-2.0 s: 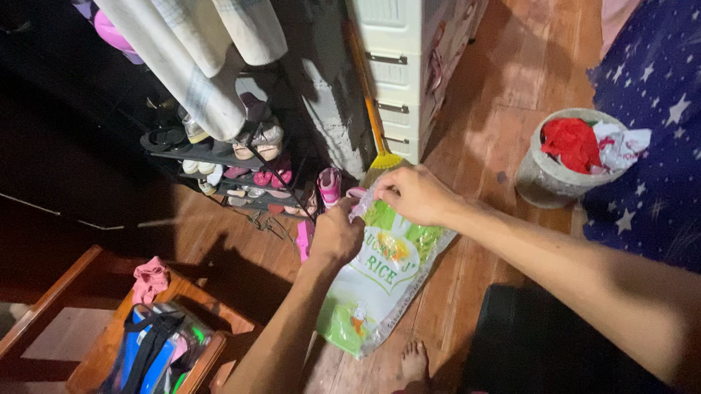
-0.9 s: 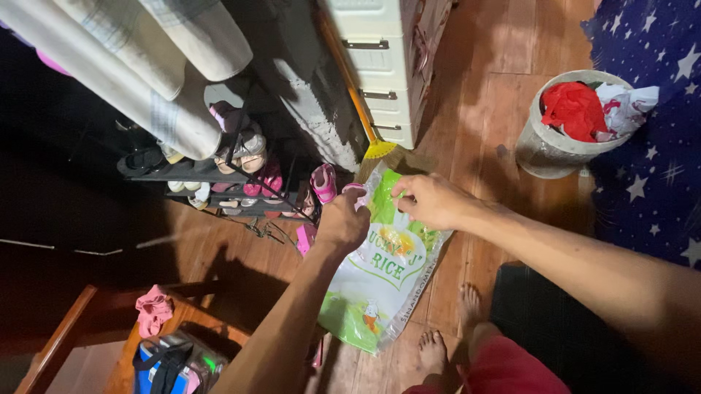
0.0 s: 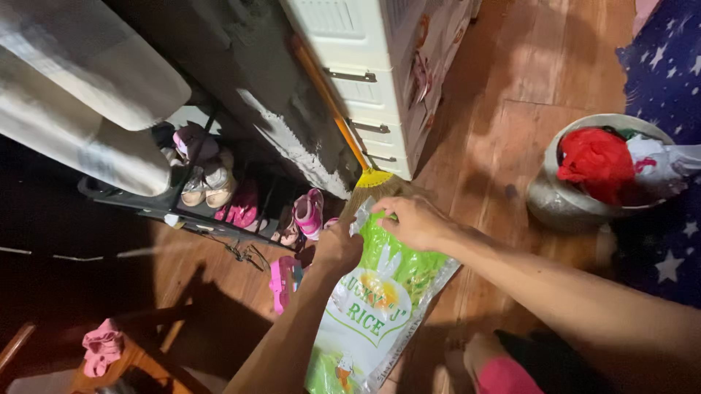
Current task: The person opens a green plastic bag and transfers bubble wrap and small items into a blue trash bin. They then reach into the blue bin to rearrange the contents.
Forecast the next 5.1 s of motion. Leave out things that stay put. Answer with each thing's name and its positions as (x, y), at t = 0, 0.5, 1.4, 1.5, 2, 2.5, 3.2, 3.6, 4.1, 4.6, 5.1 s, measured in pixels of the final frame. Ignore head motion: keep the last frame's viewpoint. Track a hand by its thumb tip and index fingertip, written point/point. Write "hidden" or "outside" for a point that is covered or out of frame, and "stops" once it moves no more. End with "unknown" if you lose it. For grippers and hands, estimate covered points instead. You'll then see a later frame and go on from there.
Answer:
green and white plastic rice bag: (372, 304) (372, 304) (372, 304) (372, 304) (372, 304) (381, 291) (380, 250) (376, 288) (421, 256) (411, 203) (400, 231)
left hand: (354, 235)/(352, 215) (348, 216)/(343, 202) (348, 233)/(344, 225) (347, 239)/(327, 221) (349, 250)/(325, 232) (337, 262)/(340, 260) (315, 261)/(316, 261) (298, 299)/(300, 304) (281, 235)/(309, 238) (316, 240)/(313, 245) (323, 238)/(323, 222)
right hand: (379, 222)/(374, 209) (357, 204)/(361, 187) (357, 219)/(351, 210) (355, 218)/(348, 212) (351, 218)/(343, 214) (348, 218)/(339, 213) (349, 210)/(348, 178) (357, 222)/(361, 191) (349, 303)/(335, 291) (410, 335)/(398, 295) (370, 228)/(419, 246)

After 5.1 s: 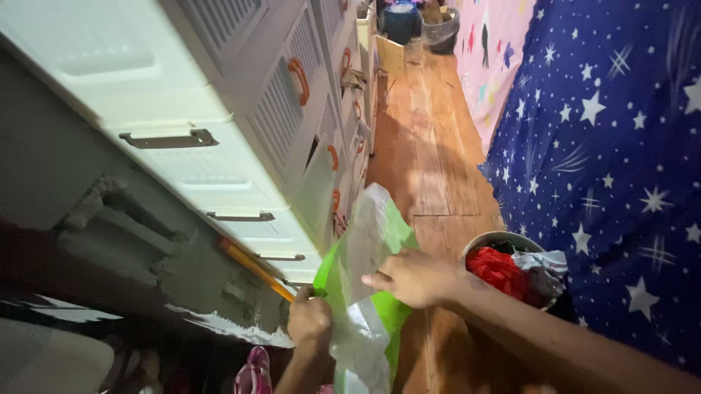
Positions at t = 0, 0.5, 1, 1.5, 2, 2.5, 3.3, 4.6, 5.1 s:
green and white plastic rice bag: (365, 290) (380, 257) (400, 143) (397, 132) (378, 105) (373, 93) (377, 64) (389, 15) (403, 17)
left hand: (319, 299)/(315, 287) (332, 240)/(328, 242) (354, 189)/(347, 179) (347, 138)/(349, 151) (339, 112)/(334, 115) (316, 101)/(321, 112) (339, 71)/(338, 78) (359, 26)/(361, 34) (375, 29)/(379, 35)
right hand: (367, 282)/(396, 291) (362, 240)/(372, 245) (393, 162)/(387, 153) (389, 126)/(388, 116) (369, 101)/(369, 93) (389, 112)/(395, 106) (381, 76)/(383, 74) (379, 15)/(380, 21) (386, 17)/(387, 17)

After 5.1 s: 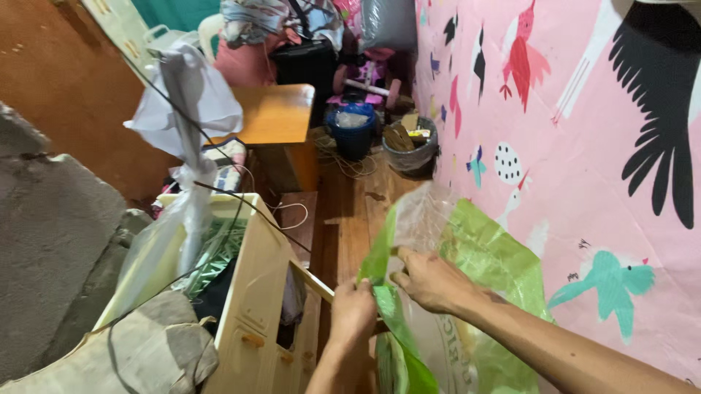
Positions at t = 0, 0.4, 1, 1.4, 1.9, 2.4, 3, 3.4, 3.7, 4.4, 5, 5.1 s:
green and white plastic rice bag: (449, 301) (429, 262) (395, 212) (382, 191) (368, 180) (362, 159) (356, 140) (361, 130) (360, 116) (345, 91) (344, 101) (343, 101)
left hand: (367, 277)/(378, 285) (343, 256)/(352, 260) (339, 199)/(326, 220) (324, 179)/(315, 181) (311, 171)/(308, 172) (319, 155)/(314, 155) (318, 155)/(314, 157) (323, 141)/(319, 142) (319, 124)/(317, 128) (301, 91)/(300, 98) (304, 108)/(302, 117) (303, 106)/(301, 115)
right hand: (396, 275)/(396, 255) (411, 247)/(396, 219) (426, 203)/(431, 167) (403, 184)/(406, 156) (401, 171)/(401, 152) (367, 130)/(365, 133) (370, 97)/(367, 99) (374, 91)/(373, 93) (371, 88)/(369, 89) (366, 73)/(362, 75) (375, 63)/(373, 64) (378, 65)/(376, 66)

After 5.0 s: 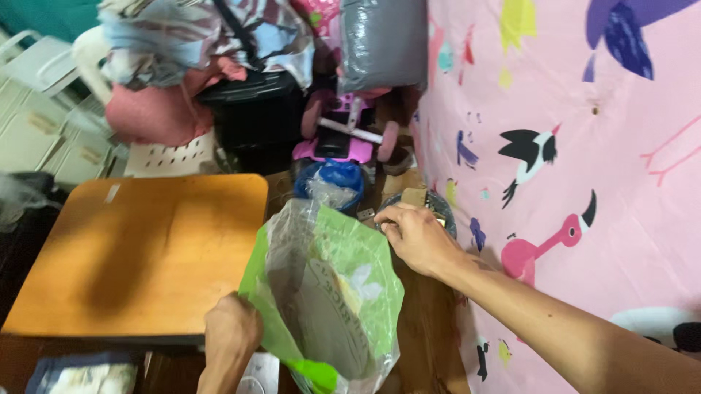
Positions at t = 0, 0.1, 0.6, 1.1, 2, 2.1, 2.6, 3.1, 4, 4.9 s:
green and white plastic rice bag: (323, 295) (323, 296) (324, 291) (330, 296) (318, 327) (318, 330) (277, 361) (210, 377) outside outside
left hand: (247, 301)/(245, 306) (244, 297)/(243, 302) (245, 298)/(244, 305) (249, 305)/(251, 308) (236, 343)/(237, 338) (233, 352)/(234, 344) outside/(173, 387) outside/(207, 375) outside outside
right hand: (385, 224)/(380, 216) (390, 223)/(384, 216) (381, 228)/(377, 221) (379, 235)/(376, 233) (338, 269)/(344, 269) (330, 273)/(336, 274) (288, 317)/(294, 323) (206, 345)/(221, 356) outside outside/(139, 369)

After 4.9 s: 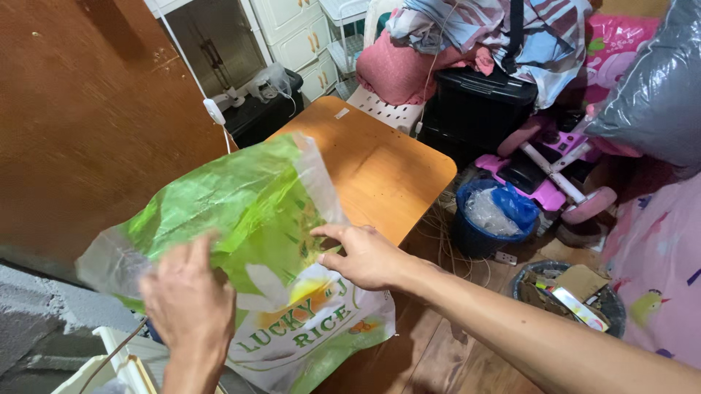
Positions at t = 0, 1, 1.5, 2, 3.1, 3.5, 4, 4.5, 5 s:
green and white plastic rice bag: (257, 268) (337, 338) (337, 338) (337, 338) (337, 338) (337, 338) hidden hidden hidden
left hand: (209, 278)/(215, 235) (303, 306)/(302, 291) (316, 274)/(314, 258) (380, 237)/(379, 221) (476, 188)/(474, 171) (495, 188)/(494, 171) (505, 201)/(502, 188) (491, 219)/(487, 207) (479, 234)/(476, 223)
right hand: (321, 261)/(315, 232) (336, 270)/(332, 244) (357, 261)/(352, 245) (413, 234)/(412, 220) (509, 198)/(505, 186) (524, 203)/(522, 190) (527, 198)/(528, 188) (510, 216)/(512, 206) (500, 238)/(502, 222)

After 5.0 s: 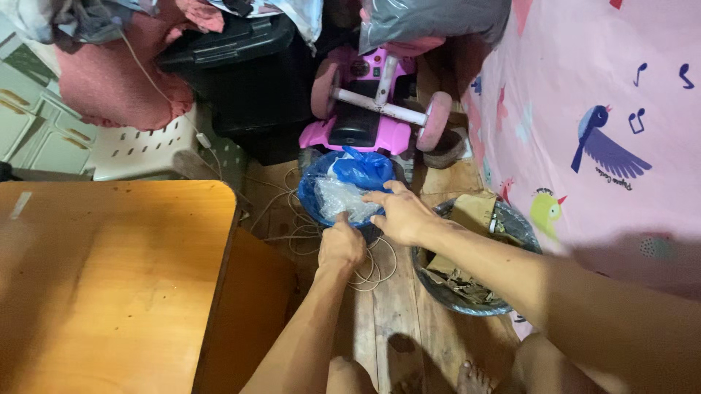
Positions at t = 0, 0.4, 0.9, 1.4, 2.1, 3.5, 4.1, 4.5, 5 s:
blue trash bin with plastic wrap: (347, 192) (347, 192) (347, 192) (347, 192) (347, 202) (255, 68) outside outside outside
left hand: (352, 230)/(343, 214) (358, 231)/(348, 216) (360, 228)/(347, 215) (360, 235)/(343, 226) (346, 220)/(336, 218) (286, 200)/(271, 194) (241, 216)/(212, 215) (172, 266)/(145, 268) (125, 348)/(105, 361)
right hand: (376, 222)/(366, 198) (377, 225)/(368, 205) (378, 220)/(371, 209) (374, 221)/(362, 206) (369, 218)/(359, 204) (312, 152)/(304, 109) (236, 149)/(235, 105) (152, 185)/(136, 128) (119, 282)/(99, 254)

